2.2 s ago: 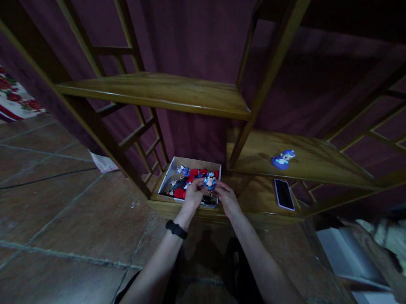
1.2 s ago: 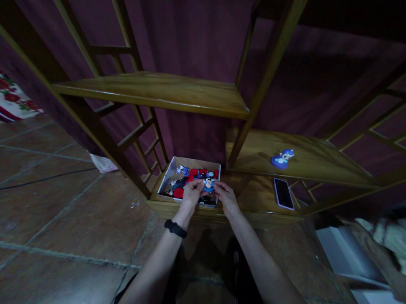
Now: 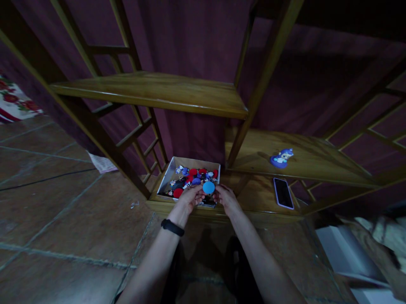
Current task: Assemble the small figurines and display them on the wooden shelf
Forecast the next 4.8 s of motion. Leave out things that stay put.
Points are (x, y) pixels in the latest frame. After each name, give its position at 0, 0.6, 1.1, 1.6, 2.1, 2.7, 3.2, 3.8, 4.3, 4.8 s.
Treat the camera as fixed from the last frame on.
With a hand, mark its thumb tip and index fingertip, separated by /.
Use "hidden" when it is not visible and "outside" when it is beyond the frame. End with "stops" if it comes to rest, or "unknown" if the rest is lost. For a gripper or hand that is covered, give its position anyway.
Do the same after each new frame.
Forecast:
cartoon figurine on a blue base: (209, 188) (209, 188) (210, 186) (210, 184) (210, 185) (209, 185) (210, 185) (210, 185) (223, 201) (258, 157)
left hand: (205, 185)/(204, 189) (205, 184)/(203, 186) (209, 187)/(205, 184) (210, 187)/(206, 182) (210, 188)/(206, 182) (209, 187)/(206, 183) (210, 187)/(207, 183) (211, 187)/(209, 184) (212, 199)/(214, 192) (209, 199)/(210, 193)
right hand: (214, 186)/(215, 187) (214, 184)/(214, 186) (213, 187)/(214, 184) (213, 188)/(213, 183) (213, 188)/(212, 183) (212, 187)/(213, 183) (213, 185)/(213, 183) (211, 186)/(211, 182) (223, 207)/(221, 199) (258, 161)/(259, 154)

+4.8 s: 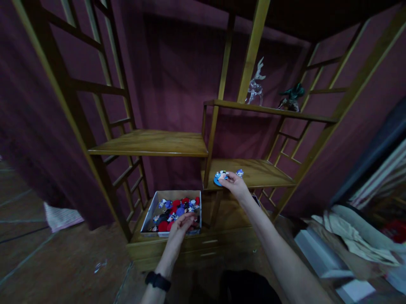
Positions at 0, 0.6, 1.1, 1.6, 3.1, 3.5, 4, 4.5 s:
cartoon figurine on a blue base: (221, 177) (216, 178) (217, 169) (212, 169) (208, 170) stops
left hand: (194, 217)/(195, 214) (192, 215)/(192, 212) (191, 214)/(193, 212) (192, 213)/(194, 210) (183, 210)/(183, 208) (144, 221)/(140, 217) (143, 215)/(138, 211) (173, 207)/(174, 206)
right hand: (220, 180)/(222, 176) (215, 179)/(216, 171) (213, 171)/(215, 167) (209, 170)/(213, 168) (232, 196)/(230, 192) (193, 216)/(191, 217) (183, 216)/(181, 213) (187, 213)/(185, 211)

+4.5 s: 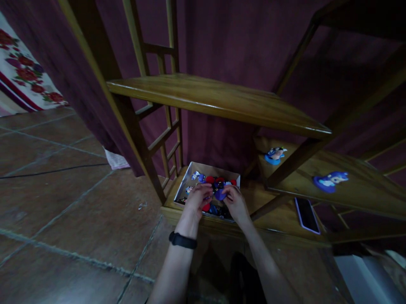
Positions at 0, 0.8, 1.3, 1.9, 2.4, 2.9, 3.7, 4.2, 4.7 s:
round light-blue base: hidden hidden hidden (218, 189) (199, 182) (187, 181) (186, 180) stops
left hand: (211, 188)/(211, 186) (192, 183)/(191, 178) (194, 184)/(194, 179) (222, 192)/(218, 190) (201, 184)/(198, 183) (188, 182)/(186, 183) (188, 181)/(184, 182) stops
right hand: (224, 198)/(223, 195) (213, 209)/(212, 203) (214, 202)/(214, 199) (224, 190)/(221, 188) (223, 189)/(220, 187) (217, 200)/(209, 196) (226, 198)/(221, 200) (216, 205)/(206, 208) (220, 201)/(214, 201)

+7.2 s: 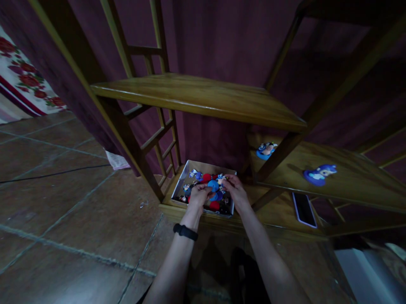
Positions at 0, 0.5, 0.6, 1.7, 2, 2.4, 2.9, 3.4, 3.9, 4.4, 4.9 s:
right hand: (224, 181)/(225, 178) (221, 184)/(221, 179) (221, 184)/(222, 179) (221, 185)/(220, 181) (220, 186)/(221, 182) (219, 186)/(221, 183) (219, 189)/(218, 185) (220, 185)/(218, 183) (221, 185)/(219, 184) (221, 187)/(219, 186) (223, 183)/(223, 182)

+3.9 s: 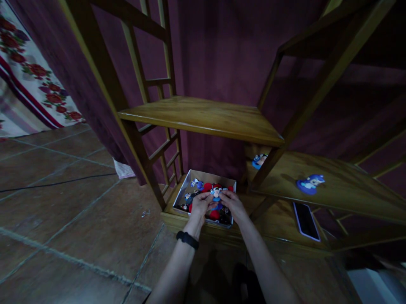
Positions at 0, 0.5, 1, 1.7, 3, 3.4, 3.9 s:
left hand: (216, 194)/(214, 194) (216, 198)/(212, 197) (220, 198)/(217, 193) (217, 203)/(221, 190) (217, 196)/(217, 196) (215, 198)/(213, 197) (215, 199)/(213, 198)
right hand: (221, 194)/(219, 193) (221, 196)/(219, 194) (223, 192)/(222, 192) (226, 196)/(227, 193) (224, 197)/(226, 195) stops

